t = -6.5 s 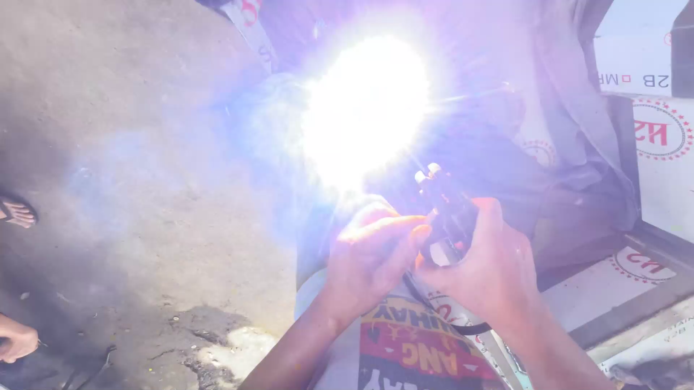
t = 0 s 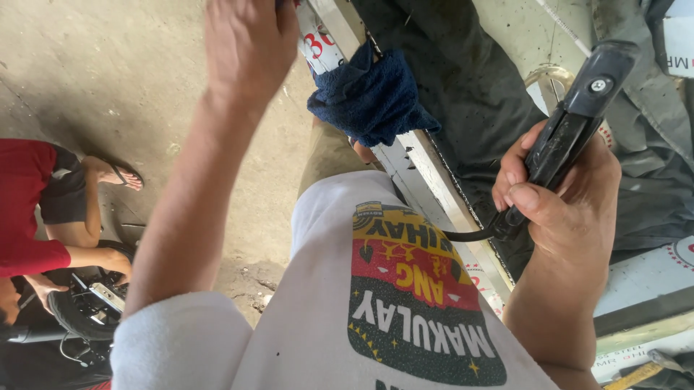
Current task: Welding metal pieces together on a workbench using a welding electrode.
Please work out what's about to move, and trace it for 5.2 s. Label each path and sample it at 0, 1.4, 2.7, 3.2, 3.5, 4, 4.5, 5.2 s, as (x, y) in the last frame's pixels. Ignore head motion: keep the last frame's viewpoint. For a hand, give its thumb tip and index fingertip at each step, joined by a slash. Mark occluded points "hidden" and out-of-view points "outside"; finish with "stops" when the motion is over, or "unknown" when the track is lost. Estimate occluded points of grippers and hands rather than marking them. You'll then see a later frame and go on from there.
black electrode holder with welding rod: (564, 135) (513, 105) (469, 102) (432, 86) (430, 84) (431, 83) (432, 86) (431, 91)
bright blue towel: hidden (338, 46) (333, 28) stops
left hand: outside (326, 12)/(311, 11) (371, 107)/(361, 90) (379, 133)/(384, 113) (375, 124)/(384, 105) (376, 119)/(384, 106) (376, 117)/(387, 104) (378, 119)/(390, 110)
right hand: (519, 189)/(529, 147) (492, 154)/(497, 134) (471, 149)/(517, 91) (438, 137)/(469, 71) (437, 133)/(466, 64) stops

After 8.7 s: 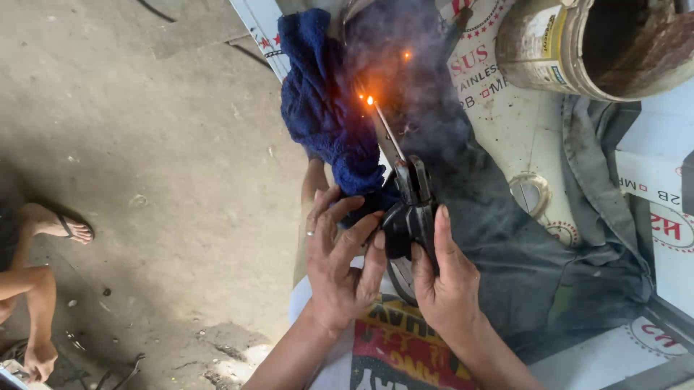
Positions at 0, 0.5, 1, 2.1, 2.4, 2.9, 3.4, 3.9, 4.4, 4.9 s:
left hand: (380, 237)/(377, 217) (379, 235)/(376, 218) (375, 234)/(374, 218) (378, 235)/(377, 214) (379, 236)/(378, 219) (378, 239)/(381, 215) (376, 241)/(381, 237) (375, 238)/(373, 225) (377, 237)/(378, 217) (372, 238)/(374, 209)

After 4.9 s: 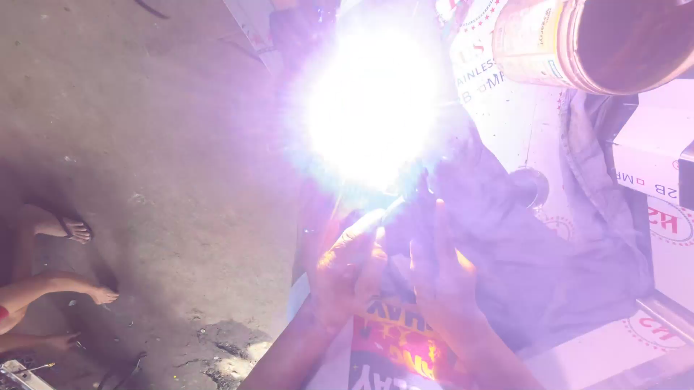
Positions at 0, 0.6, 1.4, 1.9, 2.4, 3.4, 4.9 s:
left hand: (376, 236)/(377, 207) (382, 234)/(381, 213) (380, 234)/(379, 217) (383, 236)/(385, 216) (384, 243)/(386, 233) (388, 233)/(387, 216) (387, 237)/(384, 227)

